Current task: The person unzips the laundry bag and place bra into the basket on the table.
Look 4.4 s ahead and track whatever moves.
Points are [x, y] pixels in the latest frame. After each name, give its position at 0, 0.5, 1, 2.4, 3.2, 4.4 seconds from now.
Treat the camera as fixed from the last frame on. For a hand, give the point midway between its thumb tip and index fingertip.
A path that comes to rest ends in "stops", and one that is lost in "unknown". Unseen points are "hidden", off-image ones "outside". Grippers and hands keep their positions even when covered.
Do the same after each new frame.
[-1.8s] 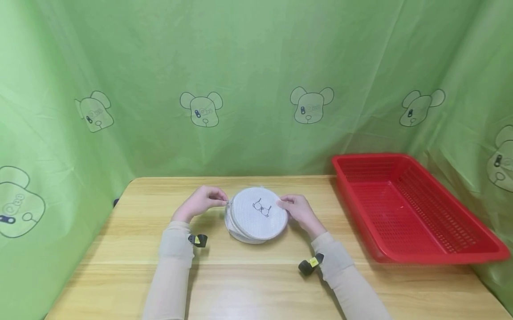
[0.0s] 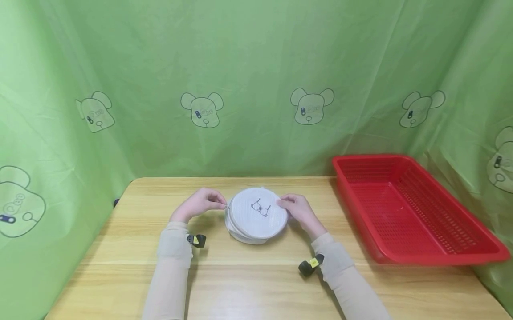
left hand: [239, 205] [237, 198] [237, 192] [237, 192] [236, 194] [234, 199]

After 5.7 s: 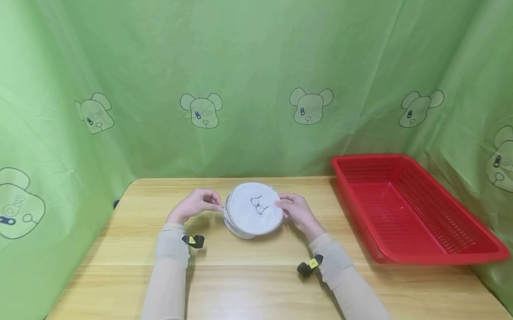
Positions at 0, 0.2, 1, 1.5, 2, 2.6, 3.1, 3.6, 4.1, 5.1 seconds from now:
left hand: [235, 207] [235, 208] [232, 204] [231, 197] [234, 195] [236, 197] stops

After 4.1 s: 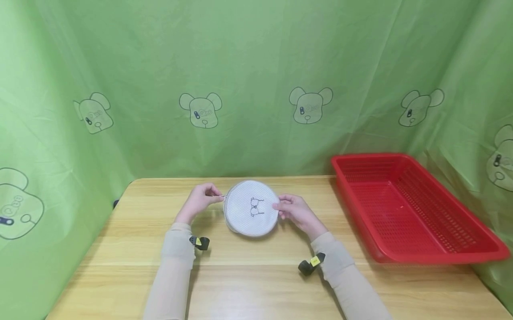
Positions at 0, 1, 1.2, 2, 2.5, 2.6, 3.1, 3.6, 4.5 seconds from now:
left hand: [235, 197] [235, 199] [235, 200] [234, 204] [235, 206] [235, 207] [235, 210] [235, 210] [234, 195]

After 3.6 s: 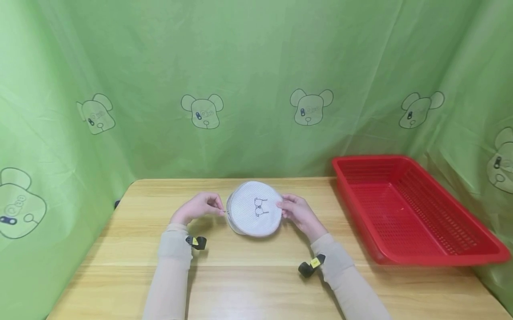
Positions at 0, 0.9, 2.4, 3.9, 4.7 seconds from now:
round white mesh laundry bag: [255, 209] [252, 205] [251, 219] [256, 219] [257, 217]
left hand: [236, 211] [235, 196] [240, 200] stops
right hand: [290, 201] [285, 197] [282, 209] [284, 209] [286, 206]

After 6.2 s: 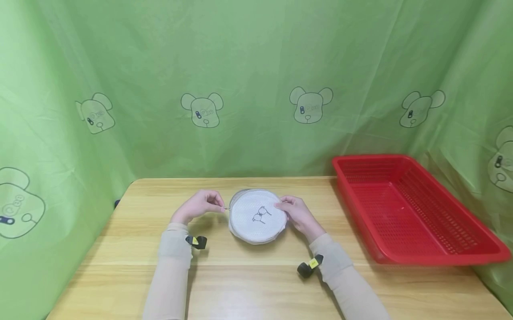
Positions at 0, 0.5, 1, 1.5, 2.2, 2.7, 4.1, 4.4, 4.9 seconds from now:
left hand: [237, 208] [237, 210] [237, 212] [238, 213] [238, 203] [239, 198] [242, 200] stops
right hand: [287, 204] [287, 204] [287, 203] [288, 203] [290, 200] [289, 194] [283, 203] stops

